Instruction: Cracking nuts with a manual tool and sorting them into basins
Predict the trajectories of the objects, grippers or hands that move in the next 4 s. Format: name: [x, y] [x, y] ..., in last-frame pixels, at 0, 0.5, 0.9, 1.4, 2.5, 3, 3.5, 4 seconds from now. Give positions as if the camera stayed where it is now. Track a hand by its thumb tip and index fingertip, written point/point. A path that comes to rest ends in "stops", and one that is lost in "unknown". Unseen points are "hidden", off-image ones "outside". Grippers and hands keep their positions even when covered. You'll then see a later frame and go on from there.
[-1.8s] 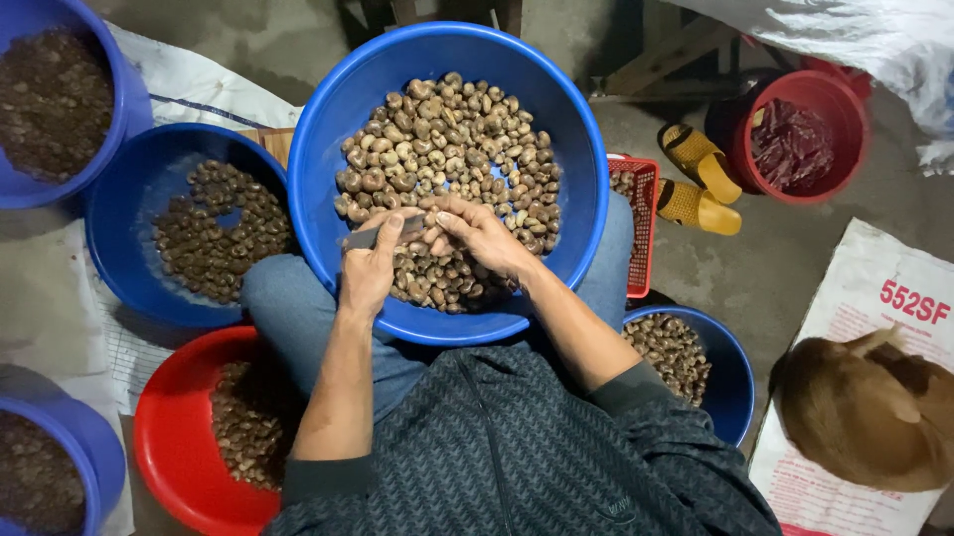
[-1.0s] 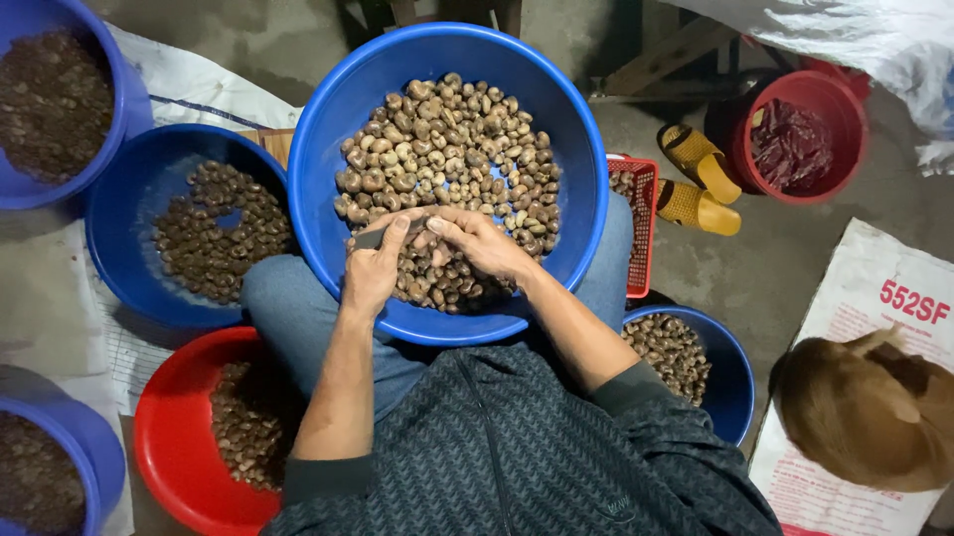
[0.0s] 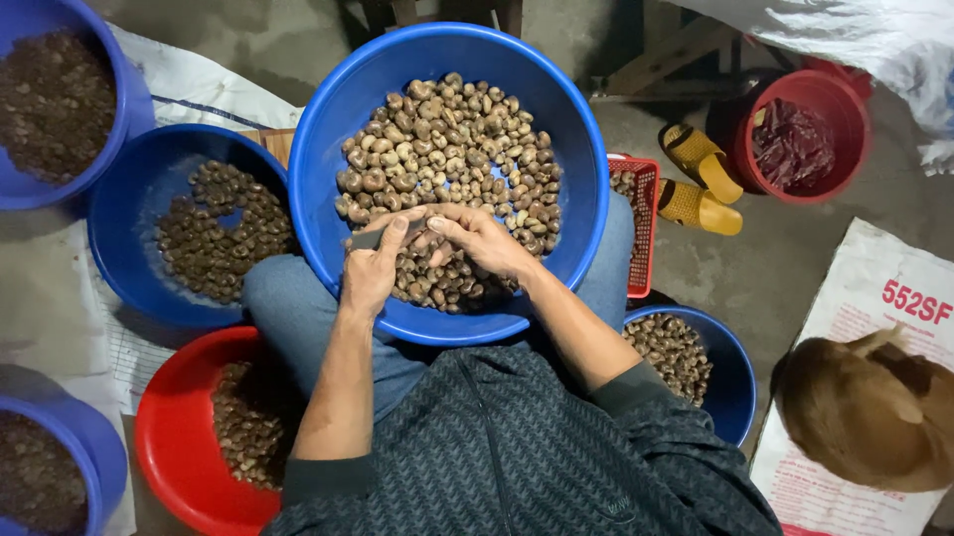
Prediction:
left hand: [399, 215]/[421, 212] [398, 213]/[419, 210] [399, 215]/[419, 211] [398, 219]/[419, 215] [391, 213]/[406, 212] stops
right hand: [433, 221]/[415, 208] [429, 222]/[413, 209] [432, 221]/[416, 208] [433, 223]/[418, 218] [695, 319]/[689, 326] [436, 210]/[434, 187] [438, 211]/[442, 195] [427, 210]/[419, 202]

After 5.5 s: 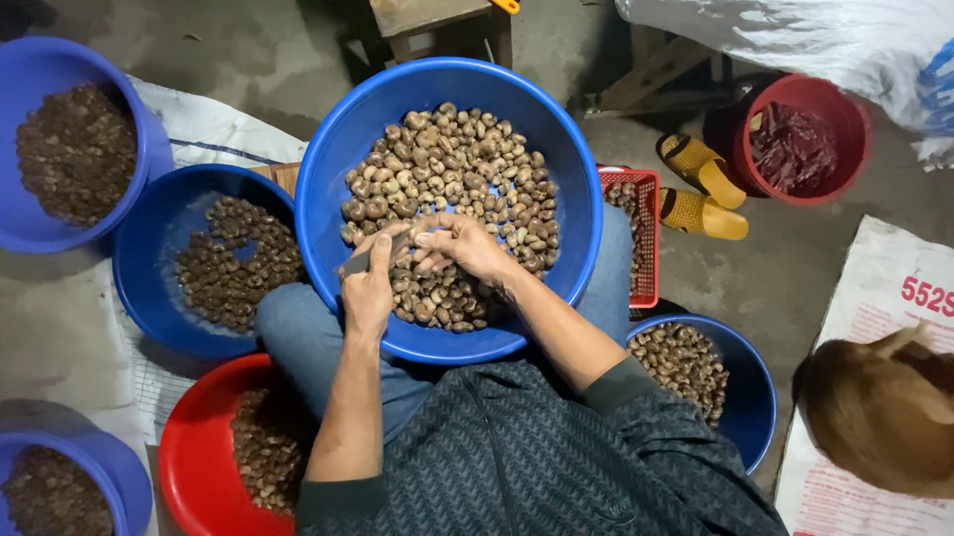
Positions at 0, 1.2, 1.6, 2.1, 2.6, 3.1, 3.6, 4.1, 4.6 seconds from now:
left hand: [381, 236]/[400, 227] [368, 235]/[395, 228] [394, 240]/[414, 230] [388, 237]/[406, 231] [388, 242]/[394, 233] [384, 241]/[386, 233] [366, 237]/[371, 225] [389, 241]/[398, 228] [391, 243]/[400, 230]
right hand: [424, 237]/[418, 227] [425, 232]/[412, 217] [422, 246]/[408, 222] [426, 249]/[412, 226] [664, 269]/[678, 275] [698, 313]/[706, 320] [422, 291]/[405, 268] [428, 268]/[427, 261] [423, 243]/[410, 226]

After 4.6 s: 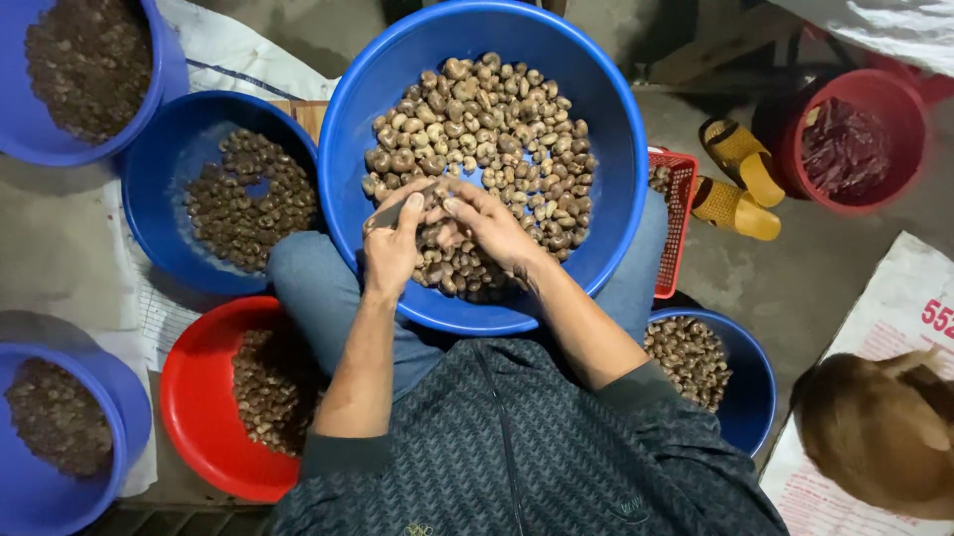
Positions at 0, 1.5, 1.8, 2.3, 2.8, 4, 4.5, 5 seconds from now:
small gray knife: [392, 214] [390, 216] [389, 215] [389, 216] [389, 216] [391, 213] [386, 215] [367, 214]
left hand: [419, 199]/[429, 186] [416, 199]/[429, 188] [414, 195]/[426, 185] [417, 197]/[430, 186] [415, 197]/[429, 187] [418, 195]/[429, 185] [411, 195]/[423, 185] [396, 196]/[404, 191]
right hand: [450, 202]/[437, 183] [459, 187]/[443, 190] [461, 187]/[445, 192] [459, 186]/[442, 187] [455, 189]/[442, 187] [452, 196]/[435, 179] [446, 205]/[437, 181] [570, 178]/[590, 154]

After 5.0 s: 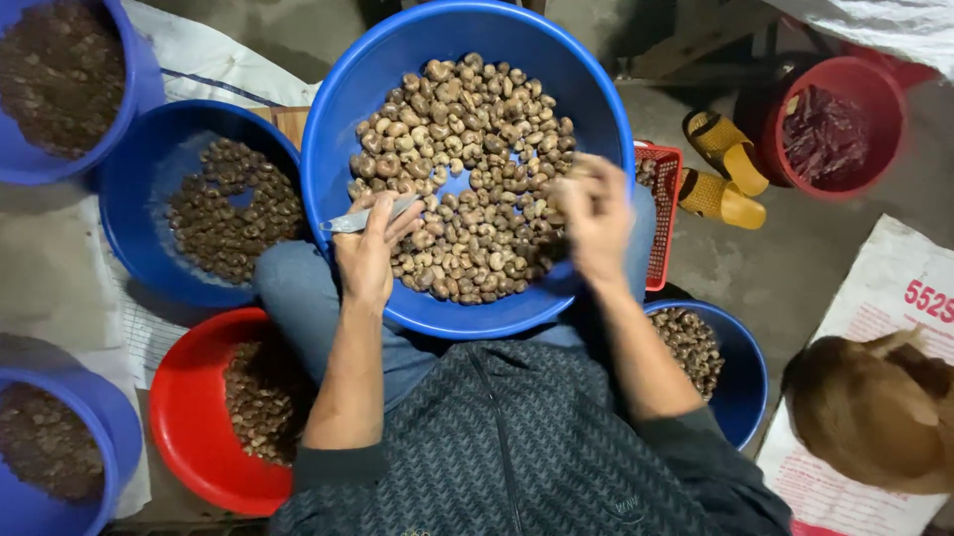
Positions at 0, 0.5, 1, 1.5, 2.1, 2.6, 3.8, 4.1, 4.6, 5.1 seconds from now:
small gray knife: [356, 220] [360, 221] [360, 215] [360, 221] [385, 221] [381, 225] [375, 224] stops
left hand: [385, 202]/[393, 196] [388, 202]/[396, 195] [387, 198]/[393, 185] [379, 199]/[384, 182] [411, 203]/[417, 191] [415, 207]/[423, 197] [407, 203]/[418, 192] stops
right hand: [559, 179]/[577, 154] [669, 331]/[698, 341] [672, 187]/[677, 167] [418, 227]/[414, 211] [438, 197]/[440, 191] [435, 207]/[422, 184] [430, 218]/[417, 184] [428, 220]/[417, 189] [421, 223]/[418, 194] [429, 210]/[421, 180]

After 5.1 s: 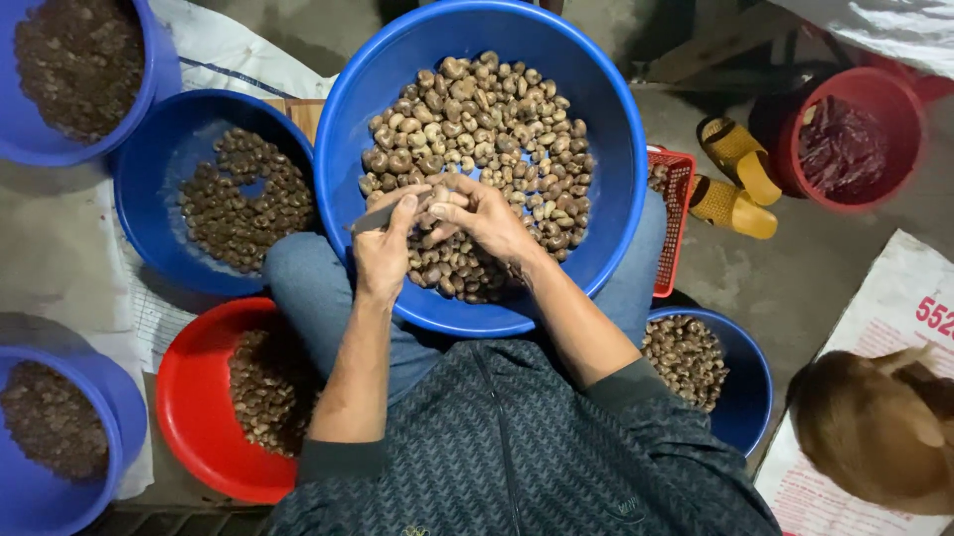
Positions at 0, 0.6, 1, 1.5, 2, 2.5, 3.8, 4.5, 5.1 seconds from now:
left hand: [414, 199]/[423, 190] [415, 201]/[424, 192] [413, 200]/[422, 189] [404, 195]/[413, 186] [409, 196]/[417, 189] [394, 192]/[404, 183] [415, 193]/[421, 181] [415, 193]/[425, 182] [423, 199]/[436, 189]
right hand: [438, 206]/[430, 175] [442, 201]/[434, 175] [440, 203]/[432, 177] [594, 177]/[598, 165] [668, 331]/[682, 339] [657, 204]/[658, 185] [440, 195]/[427, 176] [440, 202]/[433, 179] [445, 213]/[442, 181]

